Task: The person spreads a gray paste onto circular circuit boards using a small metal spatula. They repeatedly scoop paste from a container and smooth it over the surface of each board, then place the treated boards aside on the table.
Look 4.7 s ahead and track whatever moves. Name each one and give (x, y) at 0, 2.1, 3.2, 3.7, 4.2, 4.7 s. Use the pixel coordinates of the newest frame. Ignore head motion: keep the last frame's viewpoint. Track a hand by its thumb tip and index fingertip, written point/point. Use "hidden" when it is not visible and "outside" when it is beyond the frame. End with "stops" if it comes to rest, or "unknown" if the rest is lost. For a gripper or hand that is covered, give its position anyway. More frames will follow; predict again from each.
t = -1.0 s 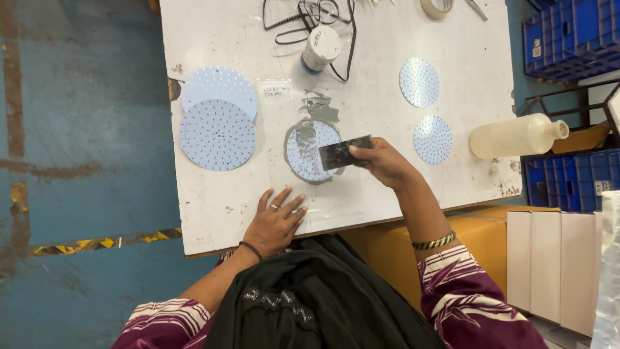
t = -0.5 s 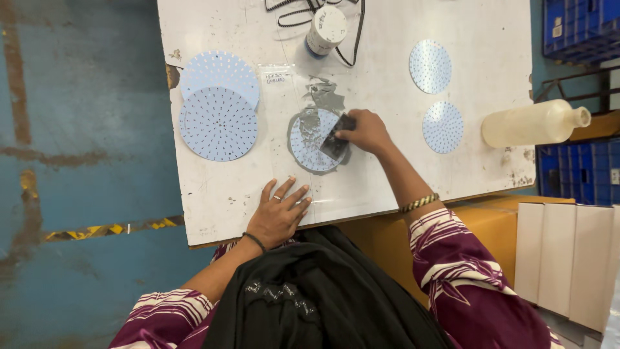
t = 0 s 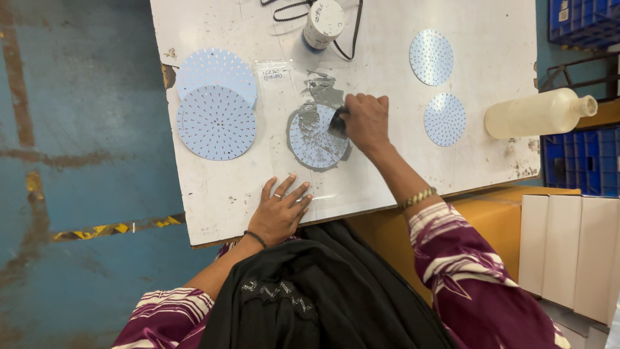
small dark metal spatula: (338, 123) hidden (315, 135) (310, 146) (321, 122) (304, 155)

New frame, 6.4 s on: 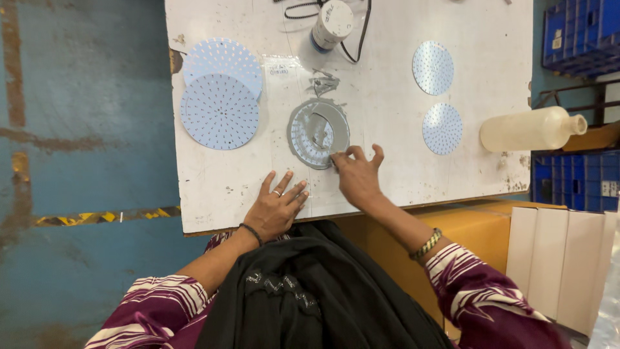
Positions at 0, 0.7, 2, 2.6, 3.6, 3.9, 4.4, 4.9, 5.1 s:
small dark metal spatula: (335, 162) (325, 128) (316, 135) (341, 104) (303, 147) (336, 164) (351, 128) (344, 144) (350, 104)
right hand: (348, 167)/(335, 155) (335, 131)/(325, 130) (329, 138)/(315, 135) (347, 117)/(333, 108) (313, 147)/(302, 148) (343, 164)/(328, 165) (353, 133)/(341, 133) (359, 145)/(344, 144) (353, 114)/(340, 107)

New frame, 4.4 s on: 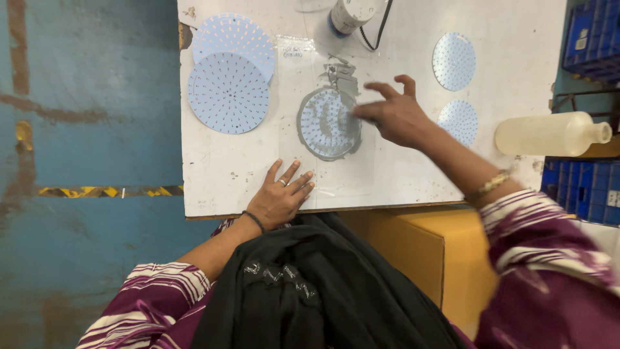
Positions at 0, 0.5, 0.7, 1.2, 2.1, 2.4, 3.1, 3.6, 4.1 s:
small dark metal spatula: (362, 115) (354, 132) (364, 88) (316, 91) (359, 73) (356, 97) (321, 159) (329, 94) (351, 131)
right hand: (365, 121)/(352, 121) (370, 134)/(354, 132) (366, 101)/(353, 93) (339, 88)/(324, 91) (361, 91)/(347, 82) (359, 104)/(345, 99) (337, 157)/(324, 154) (347, 99)/(329, 97) (353, 136)/(340, 136)

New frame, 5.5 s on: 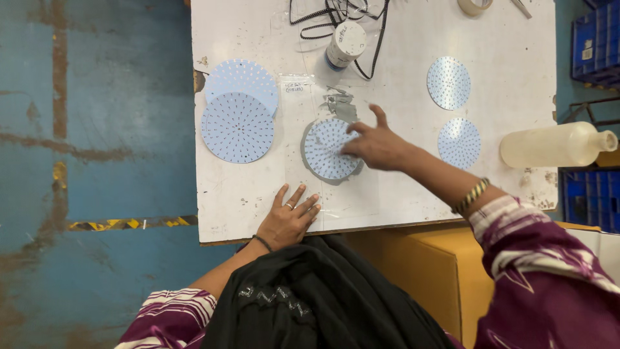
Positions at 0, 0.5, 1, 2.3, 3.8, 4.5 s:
small dark metal spatula: (349, 153) (353, 112) (361, 95) (335, 73) stops
round pale blue circuit board: (332, 149) (332, 149) (332, 149) (343, 154) (402, 115) (410, 116)
round pale blue circuit board: (237, 128) (237, 128) (237, 128) (237, 128) (237, 128) (218, 122)
clear plastic stencil sheet: (332, 149) (332, 149) (332, 149) (343, 117) (320, 129) (326, 135)
left hand: (313, 218)/(317, 206) (310, 220)/(316, 207) (314, 220)/(319, 207) (332, 163)/(340, 149) (306, 201)/(312, 190) (333, 196)/(337, 181)
right hand: (351, 155)/(343, 156) (365, 123)/(348, 115) (365, 101)/(360, 87) (278, 171)/(287, 146) (361, 135)/(377, 116) (220, 183)/(213, 145)

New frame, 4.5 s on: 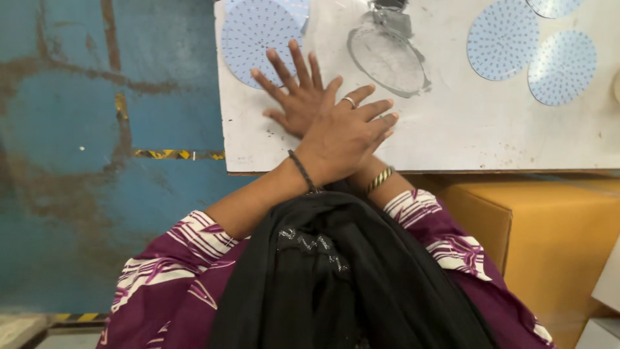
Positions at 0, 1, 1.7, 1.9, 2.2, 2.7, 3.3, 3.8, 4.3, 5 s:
round pale blue circuit board: (262, 43) (367, 121) (376, 100) (381, 91) (386, 82) stops
clear plastic stencil sheet: (387, 61) (389, 62) (384, 79) (383, 80) (385, 82) (385, 77) (381, 81) stops
left hand: (385, 134)/(392, 117) (362, 131)/(372, 119) (341, 155)/(358, 136) (344, 158)/(357, 141) stops
right hand: (268, 115)/(260, 73) (366, 145)/(388, 121) (388, 132)/(393, 117) (390, 127)/(402, 96) (398, 118)/(407, 87) (405, 121)/(418, 109) (420, 109)/(429, 83) (412, 114)/(426, 87) (404, 117)/(419, 102) (404, 117)/(421, 99)

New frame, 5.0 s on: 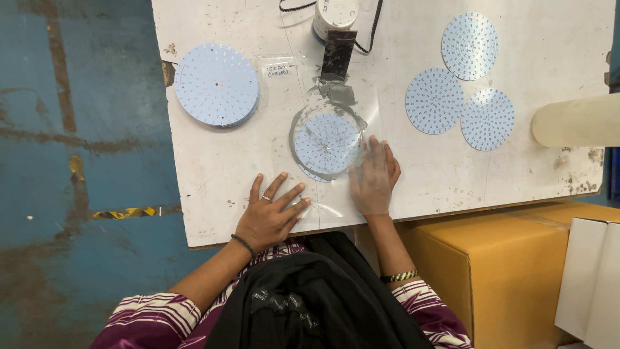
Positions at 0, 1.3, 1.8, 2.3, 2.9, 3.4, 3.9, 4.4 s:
right hand: (351, 170)/(364, 153) (350, 167)/(361, 139) (354, 165)/(361, 139) (355, 167)/(366, 143) (356, 166)/(368, 143) (349, 164)/(372, 138) (348, 163)/(372, 139) (349, 164)/(365, 141)

